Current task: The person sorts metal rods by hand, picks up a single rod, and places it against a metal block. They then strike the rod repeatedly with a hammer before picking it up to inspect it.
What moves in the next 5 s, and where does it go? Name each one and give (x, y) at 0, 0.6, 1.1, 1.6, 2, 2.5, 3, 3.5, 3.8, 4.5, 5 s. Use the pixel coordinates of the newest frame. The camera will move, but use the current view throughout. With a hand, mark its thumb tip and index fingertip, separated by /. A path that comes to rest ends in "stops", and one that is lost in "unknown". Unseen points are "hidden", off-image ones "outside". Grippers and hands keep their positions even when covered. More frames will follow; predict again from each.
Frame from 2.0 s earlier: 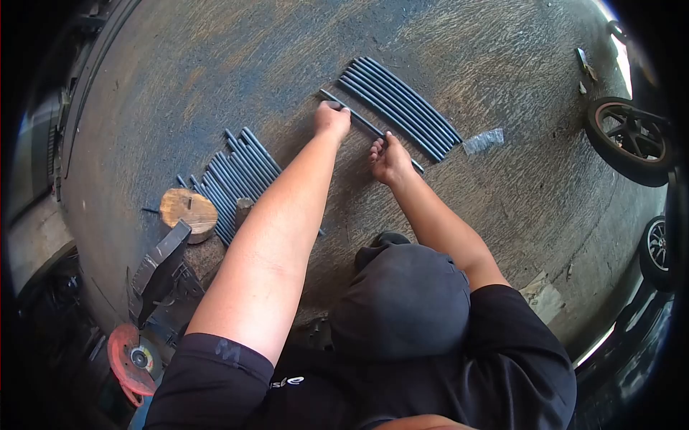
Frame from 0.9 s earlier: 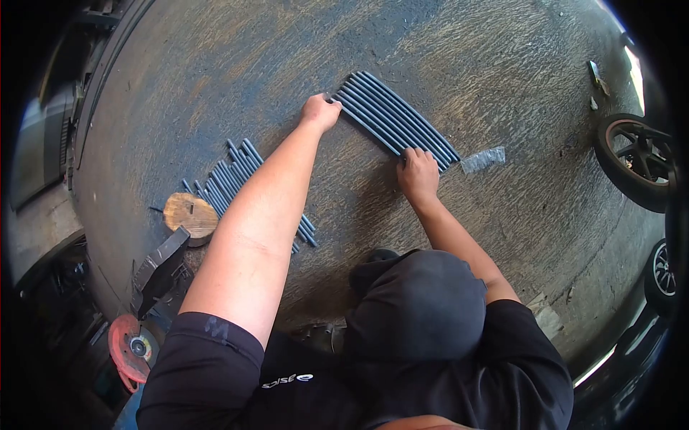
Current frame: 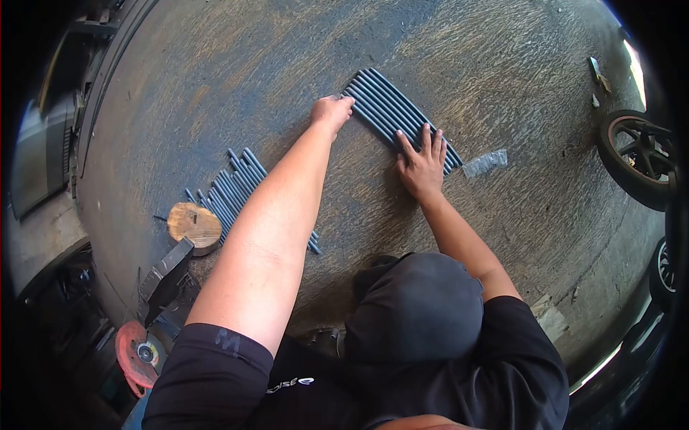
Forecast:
short steel rod: (391, 141) (407, 126) (412, 116) (409, 114) (409, 114) (409, 114) (409, 114) hidden hidden hidden hidden
small row of aligned steel rods: (405, 118) (419, 104) (422, 96) (413, 104) stops
short steel rod: (258, 166) (258, 166) (258, 166) (258, 166) (258, 166) (258, 166) (249, 224) (132, 355) (135, 415) (171, 419) (165, 400)
left hand: (351, 101)/(350, 104) (372, 89)/(366, 84) (388, 90)/(380, 81) (364, 111)/(349, 104) (266, 165)/(256, 162) (247, 196)/(242, 188) (213, 216)/(223, 203) (103, 380)/(108, 366) outside/(121, 426) outside/(130, 429) unknown

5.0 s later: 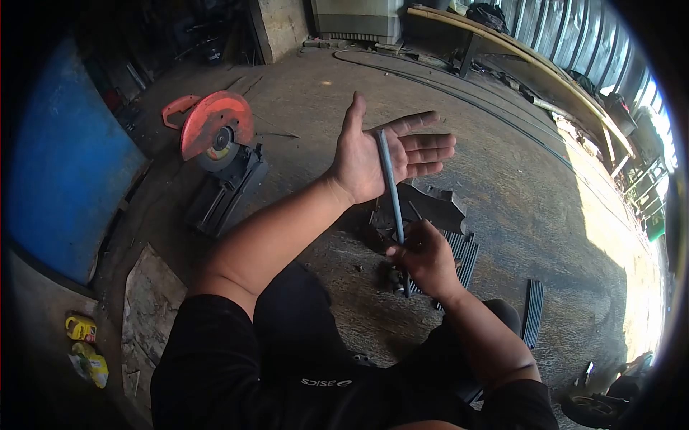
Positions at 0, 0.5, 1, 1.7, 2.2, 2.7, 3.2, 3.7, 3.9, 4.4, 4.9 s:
short steel rod: (396, 211) (451, 203) (457, 199) (430, 192) (383, 201) (381, 209) (374, 203) stops
right hand: (391, 251)/(408, 238) (457, 198)/(448, 194) (488, 191)/(472, 185) (450, 193)/(433, 184) (384, 229)/(378, 231) (386, 233)/(389, 229) (381, 234)/(386, 228) (382, 231)/(378, 222) (381, 229)/(378, 221) (382, 225)/(379, 222) (386, 220)/(382, 216)

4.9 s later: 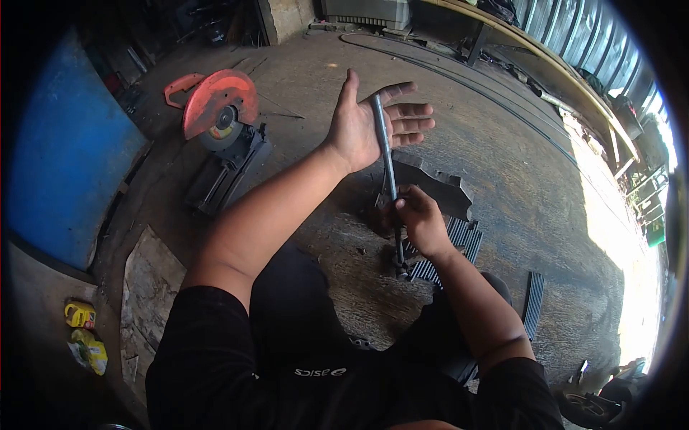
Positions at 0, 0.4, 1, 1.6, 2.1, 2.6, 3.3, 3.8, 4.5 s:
short steel rod: (391, 180) (423, 184) (408, 197) (387, 199) (386, 194) (387, 194) (402, 177) (402, 183) (402, 186)
hammer with wooden handle: (415, 260) (415, 260) (415, 260) (425, 254) (422, 263) (405, 267) (493, 197) (468, 200) (468, 202)
left hand: (350, 71)/(415, 90) (379, 88)/(407, 110) (428, 180)/(418, 192) (402, 198)/(390, 200) (400, 190)/(389, 195) (400, 193)/(389, 194) (415, 183)/(412, 177) (415, 184)/(403, 184) (418, 185)/(407, 190)
right hand: (397, 201)/(392, 197) (420, 201)/(423, 196) (425, 223)/(427, 224) (413, 258)/(412, 247) (408, 261)/(412, 257) (390, 277)/(392, 270) (486, 176)/(487, 181) (457, 175)/(459, 186) (460, 173)/(460, 195)

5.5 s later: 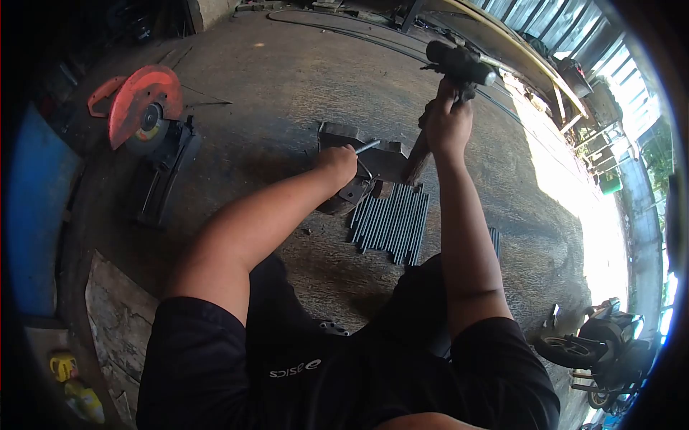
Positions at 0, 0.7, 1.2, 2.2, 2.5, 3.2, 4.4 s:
hammer with wooden handle: (439, 115) (430, 118) (432, 124) (404, 164) (424, 138) (447, 120) (414, 155)
right hand: (439, 82)/(434, 93) (428, 92)/(430, 101) (428, 92)/(429, 108) (392, 139)/(403, 155) (419, 105)/(419, 124) (446, 86)/(439, 103) (403, 130)/(415, 141)

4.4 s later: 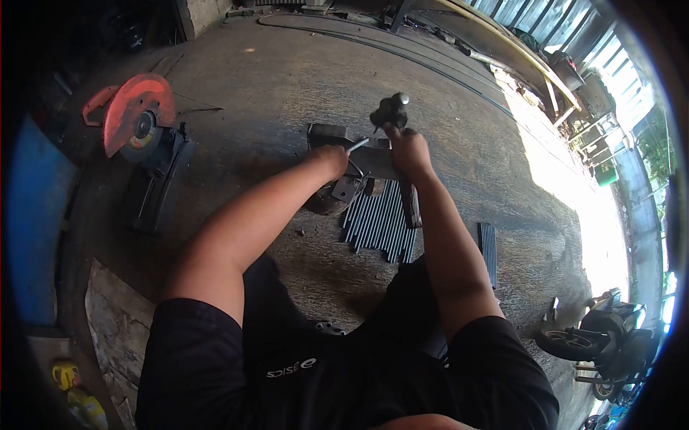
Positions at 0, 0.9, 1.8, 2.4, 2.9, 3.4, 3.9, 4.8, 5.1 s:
hammer with wooden handle: (401, 152) (430, 110) (397, 168) (395, 164) (425, 114) (419, 117) (396, 158) (432, 106) (398, 165)
right hand: (388, 128)/(401, 137) (430, 86)/(420, 97) (383, 145)/(399, 154) (381, 145)/(392, 157) (417, 87)/(418, 96) (412, 89)/(413, 108) (381, 134)/(393, 150) (427, 83)/(425, 92) (384, 144)/(395, 155)

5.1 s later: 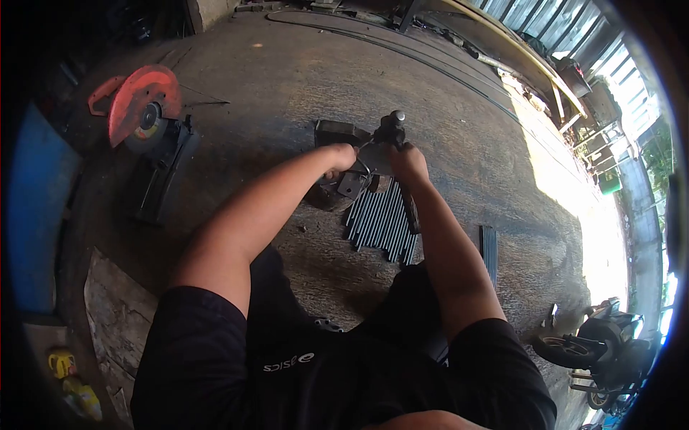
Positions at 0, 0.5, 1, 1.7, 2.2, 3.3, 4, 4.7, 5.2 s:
hammer with wooden handle: (402, 164) (393, 161) (437, 112) (429, 106) (431, 119) (403, 162) (394, 154) (410, 152) (399, 164)
right hand: (389, 142)/(400, 154) (384, 141)/(395, 148) (452, 92)/(433, 105) (438, 87)/(420, 102) (445, 86)/(429, 104) (395, 133)/(397, 158) (382, 128)/(390, 151) (407, 120)/(406, 142) (399, 134)/(399, 156)

